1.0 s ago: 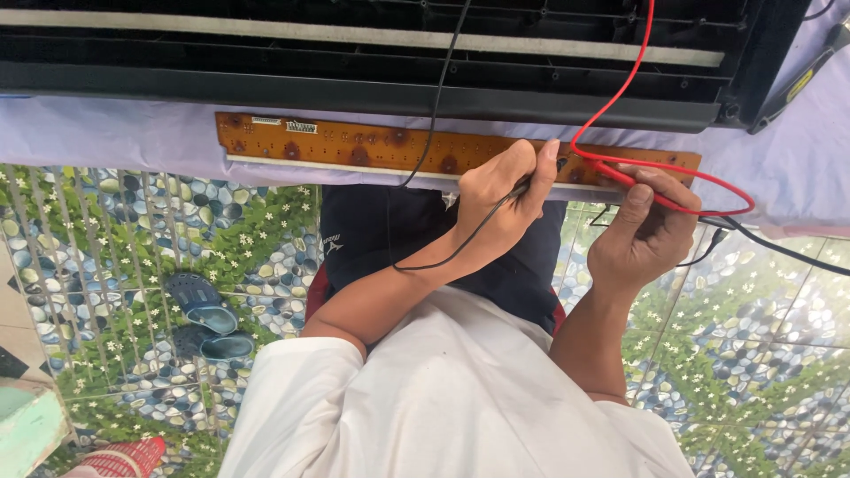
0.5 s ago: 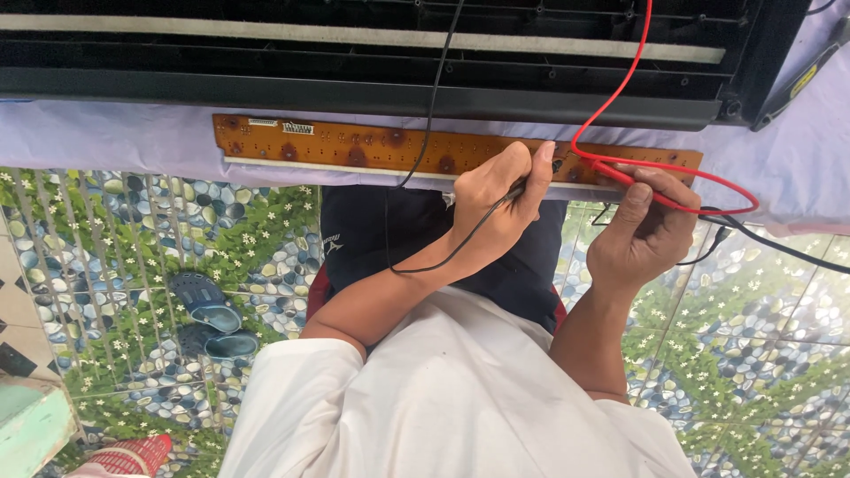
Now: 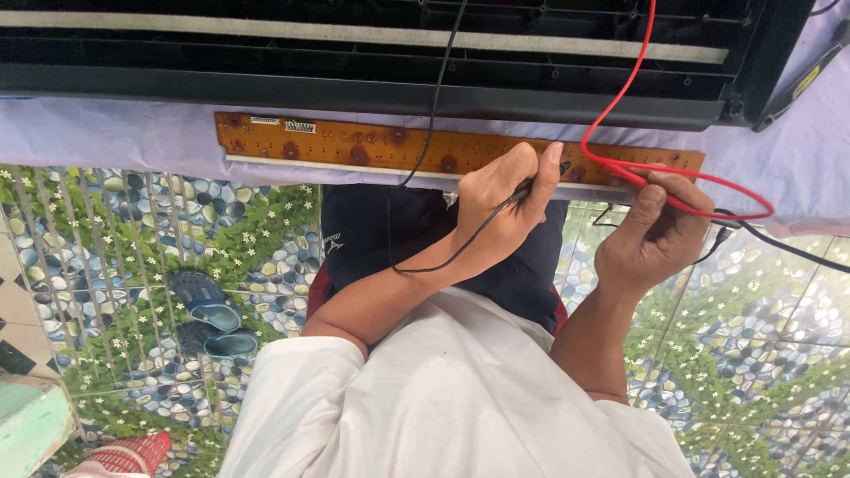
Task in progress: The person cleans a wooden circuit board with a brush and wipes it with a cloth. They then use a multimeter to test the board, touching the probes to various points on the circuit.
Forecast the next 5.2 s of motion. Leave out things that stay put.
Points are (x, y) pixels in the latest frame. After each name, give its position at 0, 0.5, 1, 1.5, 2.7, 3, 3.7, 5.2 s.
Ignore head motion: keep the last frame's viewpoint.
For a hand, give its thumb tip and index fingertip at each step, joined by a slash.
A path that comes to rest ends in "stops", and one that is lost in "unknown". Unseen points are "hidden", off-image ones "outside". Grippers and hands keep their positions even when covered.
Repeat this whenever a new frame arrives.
black multimeter probe: (526, 190) (536, 188) (533, 187) (538, 187) (551, 185) (551, 186) (566, 185) (581, 182)
red multimeter probe: (636, 179) (640, 179) (639, 179) (645, 180) (653, 178) (653, 178) (665, 180) (677, 181)
left hand: (555, 159)/(527, 196) (569, 156)/(538, 192) (565, 154)/(534, 191) (568, 157)/(537, 193) (584, 156)/(551, 188) (584, 155)/(551, 189) (602, 153)/(571, 184) (617, 153)/(586, 182)
right hand: (659, 189)/(659, 178) (665, 187)/(661, 176) (665, 187)/(660, 176) (672, 188)/(668, 177) (680, 187)/(672, 176) (680, 188)/(673, 178) (691, 190)/(689, 181) (706, 192)/(701, 185)

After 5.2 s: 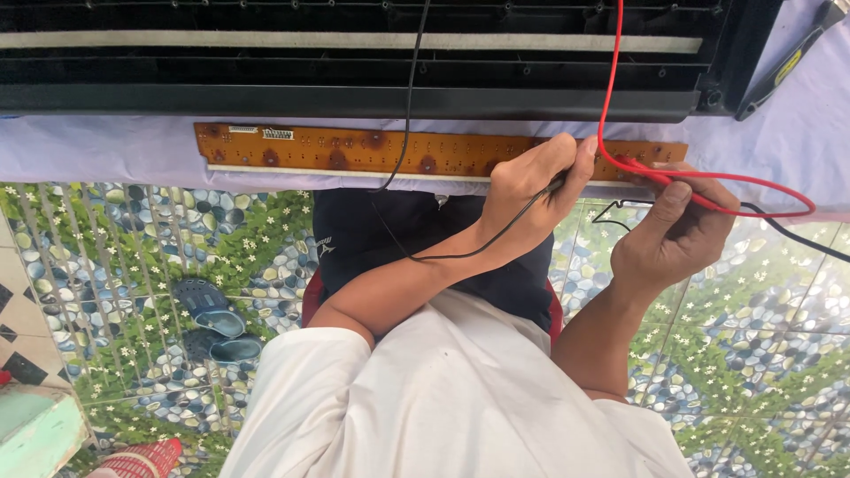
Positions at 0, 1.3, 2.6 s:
black multimeter probe: (558, 182) (572, 183) (594, 182)
red multimeter probe: (659, 177) (667, 179) (684, 180)
left hand: (591, 151)/(563, 182) (606, 154)/(569, 185) (631, 153)/(598, 179)
right hand: (688, 188)/(684, 180) (701, 190)/(698, 182) (714, 191)/(712, 185)

